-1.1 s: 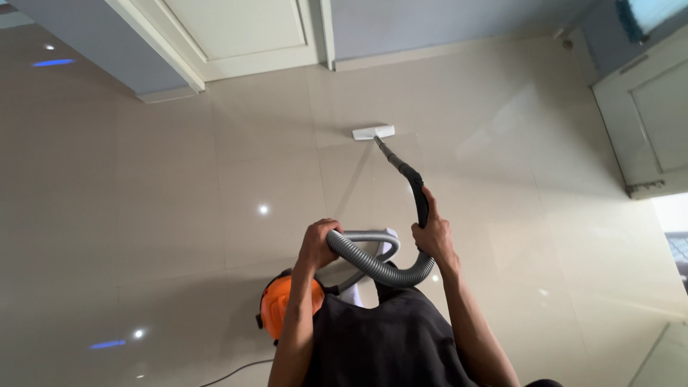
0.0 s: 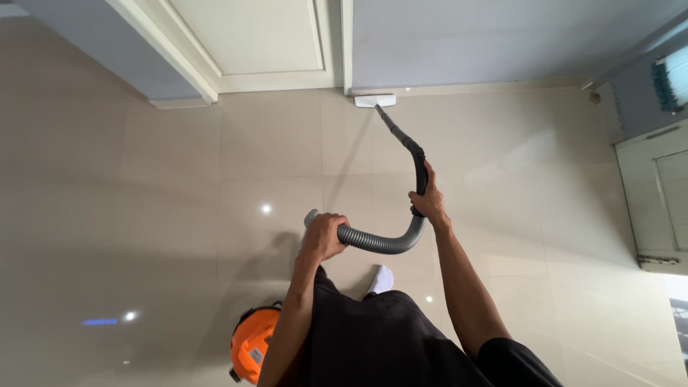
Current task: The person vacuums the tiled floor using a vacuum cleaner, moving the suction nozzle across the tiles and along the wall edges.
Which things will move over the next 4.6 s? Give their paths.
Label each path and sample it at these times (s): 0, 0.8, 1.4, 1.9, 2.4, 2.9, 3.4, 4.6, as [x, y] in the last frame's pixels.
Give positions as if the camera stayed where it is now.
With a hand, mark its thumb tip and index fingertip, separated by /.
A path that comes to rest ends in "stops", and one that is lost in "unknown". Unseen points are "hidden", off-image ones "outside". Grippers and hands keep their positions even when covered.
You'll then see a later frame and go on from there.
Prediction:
vacuum wand with gray hose and white nozzle: [420, 177] [339, 187] [314, 193] [314, 203] [296, 186] [273, 161] [250, 159] [205, 176]
left hand: [345, 241]/[345, 232] [257, 218]/[260, 211] [238, 230]/[243, 219] [237, 245]/[242, 232] [221, 245]/[221, 235] [207, 223]/[205, 215] [184, 204]/[184, 195] [152, 204]/[151, 195]
right hand: [413, 196]/[428, 161] [328, 215]/[347, 176] [308, 223]/[319, 179] [307, 233]/[320, 190] [295, 211]/[303, 170] [272, 182]/[283, 144] [242, 182]/[259, 144] [189, 197]/[202, 152]

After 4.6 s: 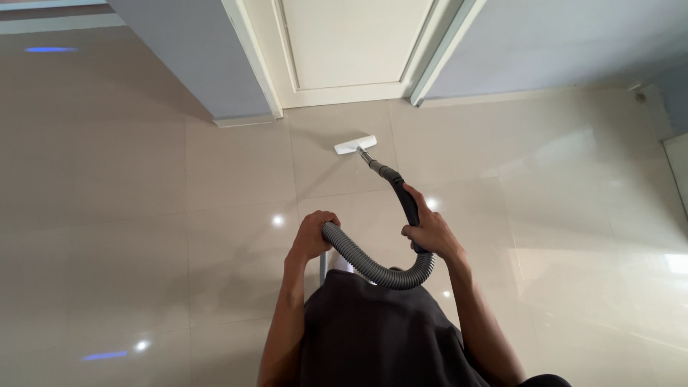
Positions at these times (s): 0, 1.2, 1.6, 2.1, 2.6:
vacuum wand with gray hose and white nozzle: [410, 207] [381, 234] [352, 238] [327, 241] [334, 250]
left hand: [335, 239]/[337, 230] [309, 291]/[311, 281] [268, 281]/[269, 270] [250, 286]/[251, 278] [251, 286]/[250, 276]
right hand: [407, 231]/[410, 183] [380, 262]/[383, 216] [347, 268]/[356, 220] [319, 271]/[330, 223] [326, 274]/[337, 229]

